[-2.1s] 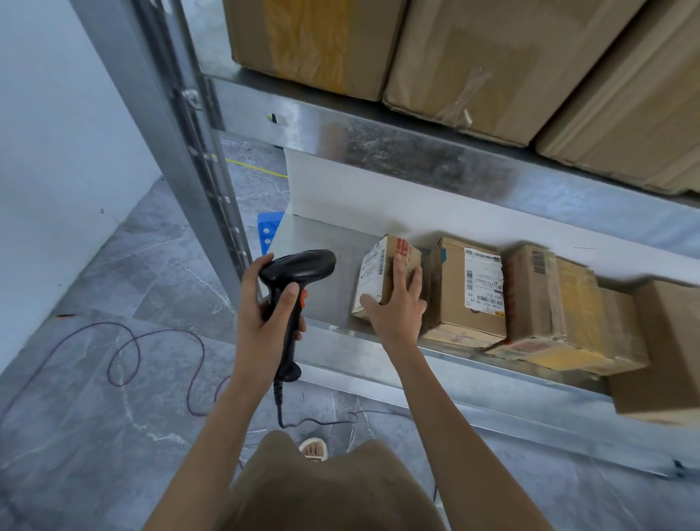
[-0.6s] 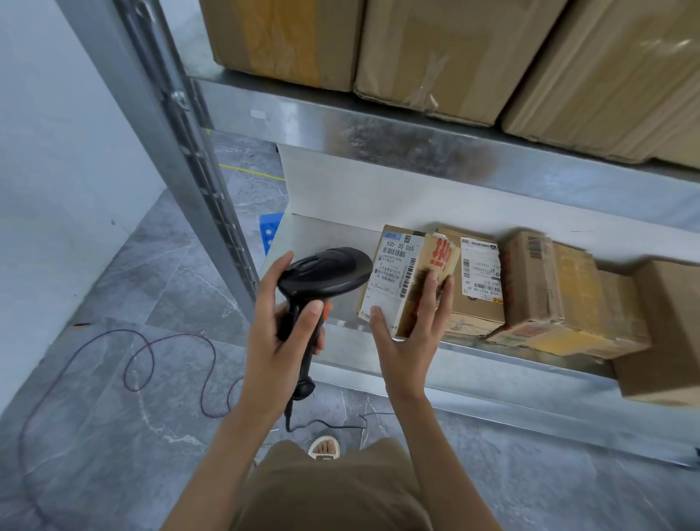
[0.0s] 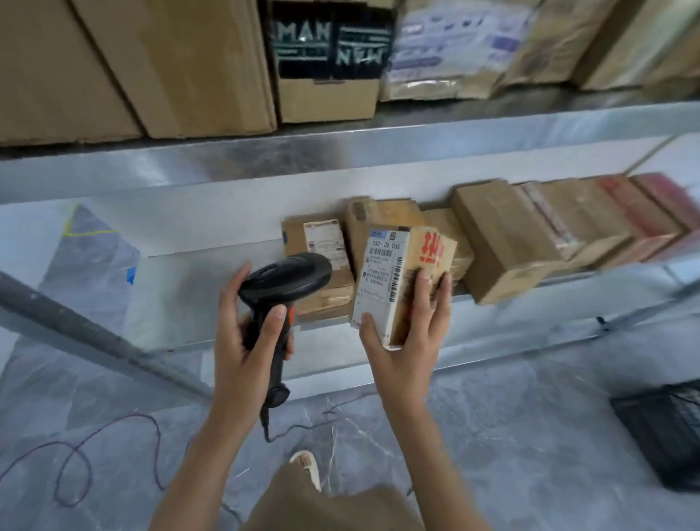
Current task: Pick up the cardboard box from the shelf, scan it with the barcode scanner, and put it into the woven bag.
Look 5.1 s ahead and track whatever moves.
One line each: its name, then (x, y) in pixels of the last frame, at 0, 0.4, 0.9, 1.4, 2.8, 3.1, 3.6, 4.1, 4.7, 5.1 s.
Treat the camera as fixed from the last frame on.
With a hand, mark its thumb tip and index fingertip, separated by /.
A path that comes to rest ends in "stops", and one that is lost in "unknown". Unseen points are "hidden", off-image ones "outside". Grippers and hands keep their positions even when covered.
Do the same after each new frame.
black barcode scanner: (275, 304) (483, 351) outside outside outside outside outside outside outside outside
small cardboard box with red characters: (401, 282) (618, 355) outside outside outside outside outside outside stops
left hand: (279, 308)/(257, 265) (483, 356)/(478, 303) outside outside outside outside outside outside outside outside
right hand: (369, 314)/(424, 270) (556, 379)/(655, 350) outside outside outside outside outside outside outside outside

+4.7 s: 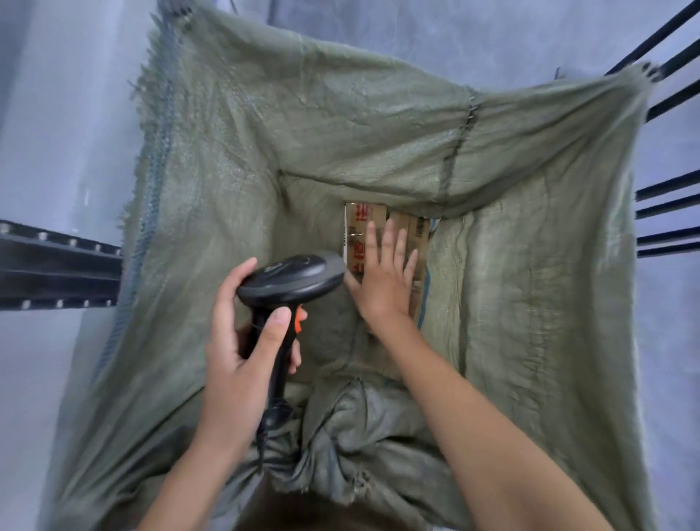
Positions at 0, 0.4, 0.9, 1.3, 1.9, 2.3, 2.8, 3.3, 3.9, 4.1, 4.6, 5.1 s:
black barcode scanner: (281, 309) outside hidden hidden hidden hidden hidden hidden hidden hidden hidden hidden
left hand: (286, 305)/(260, 263) outside unknown
right hand: (344, 264)/(378, 219) (320, 316)/(345, 239) unknown

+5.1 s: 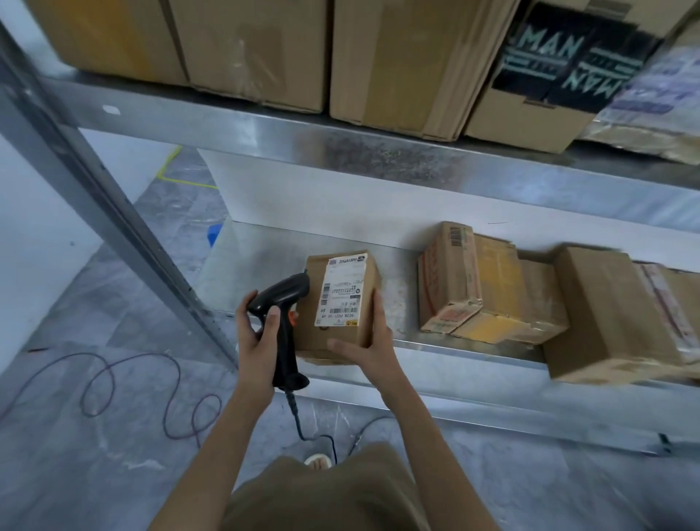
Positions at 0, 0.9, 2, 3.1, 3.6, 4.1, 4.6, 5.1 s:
black barcode scanner: (280, 317) (285, 311) (357, 285) outside outside outside outside outside
cardboard box with white and yellow label: (339, 307) (368, 249) (463, 273) outside outside outside outside outside
left hand: (274, 305)/(260, 287) (291, 315)/(271, 270) (357, 290)/(339, 238) outside outside outside outside outside
right hand: (321, 342)/(374, 288) (339, 304)/(408, 250) (418, 331)/(517, 281) outside outside outside outside outside

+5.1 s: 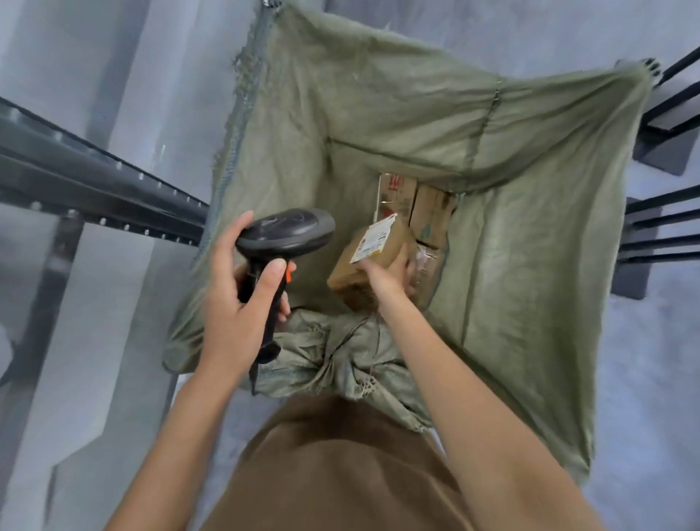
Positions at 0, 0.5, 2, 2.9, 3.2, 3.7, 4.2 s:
black barcode scanner: (275, 261) (293, 253) outside outside outside outside outside
cardboard box with white and yellow label: (372, 261) (396, 266) outside hidden hidden hidden hidden
left hand: (280, 259)/(253, 215) (297, 250)/(277, 213) outside unknown
right hand: (356, 260)/(403, 245) (367, 300)/(411, 264) outside outside outside outside outside

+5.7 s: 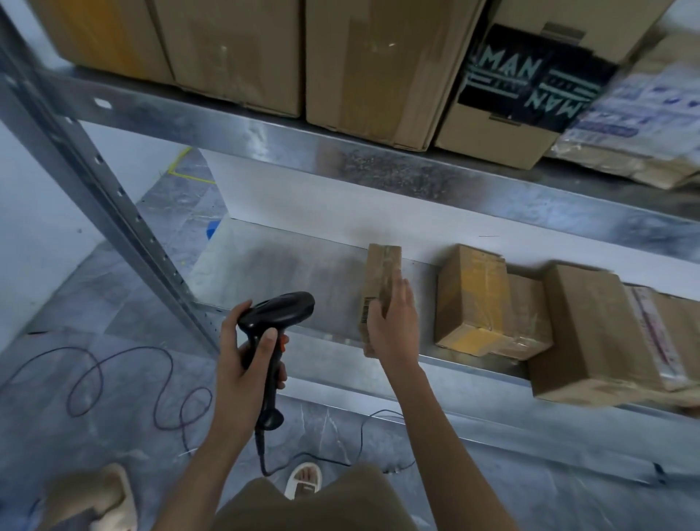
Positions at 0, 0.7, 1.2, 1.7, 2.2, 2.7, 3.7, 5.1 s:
black barcode scanner: (269, 334) (267, 332) (281, 333) (272, 321) (276, 296) (273, 310) (264, 294) outside
flat cardboard box with red stripe: (382, 296) (399, 304) (384, 290) (388, 282) (382, 292) (374, 294) (364, 290) outside
left hand: (273, 331)/(259, 300) (271, 331)/(261, 298) (293, 331)/(277, 297) (279, 333)/(269, 283) (262, 318)/(284, 258) (261, 332)/(284, 278) (256, 312)/(267, 262) outside
right hand: (379, 298)/(396, 263) (385, 328)/(418, 279) (369, 329)/(420, 286) (376, 323)/(430, 272) (391, 342)/(416, 264) (383, 342)/(413, 269) (372, 336)/(399, 261) outside

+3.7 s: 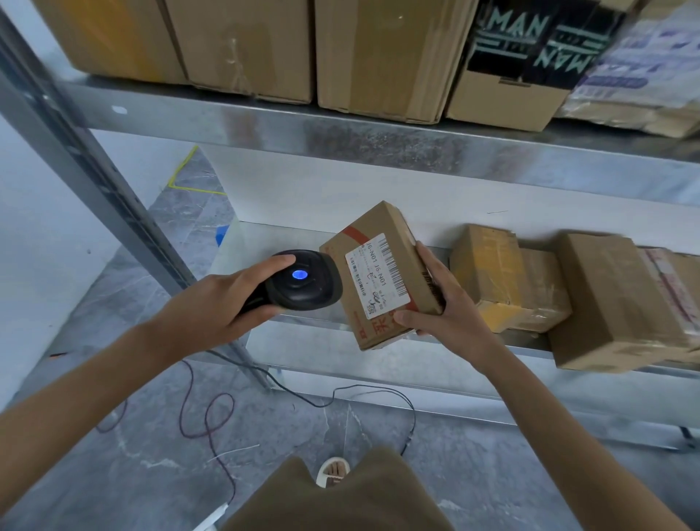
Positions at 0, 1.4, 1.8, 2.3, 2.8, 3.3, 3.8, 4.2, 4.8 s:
black barcode scanner: (289, 282) outside outside outside outside outside outside outside outside
flat cardboard box with red stripe: (381, 275) outside outside outside outside outside outside outside outside
left hand: (283, 300)/(288, 252) outside outside outside outside outside outside outside outside
right hand: (395, 317)/(414, 242) outside outside outside outside outside outside outside outside

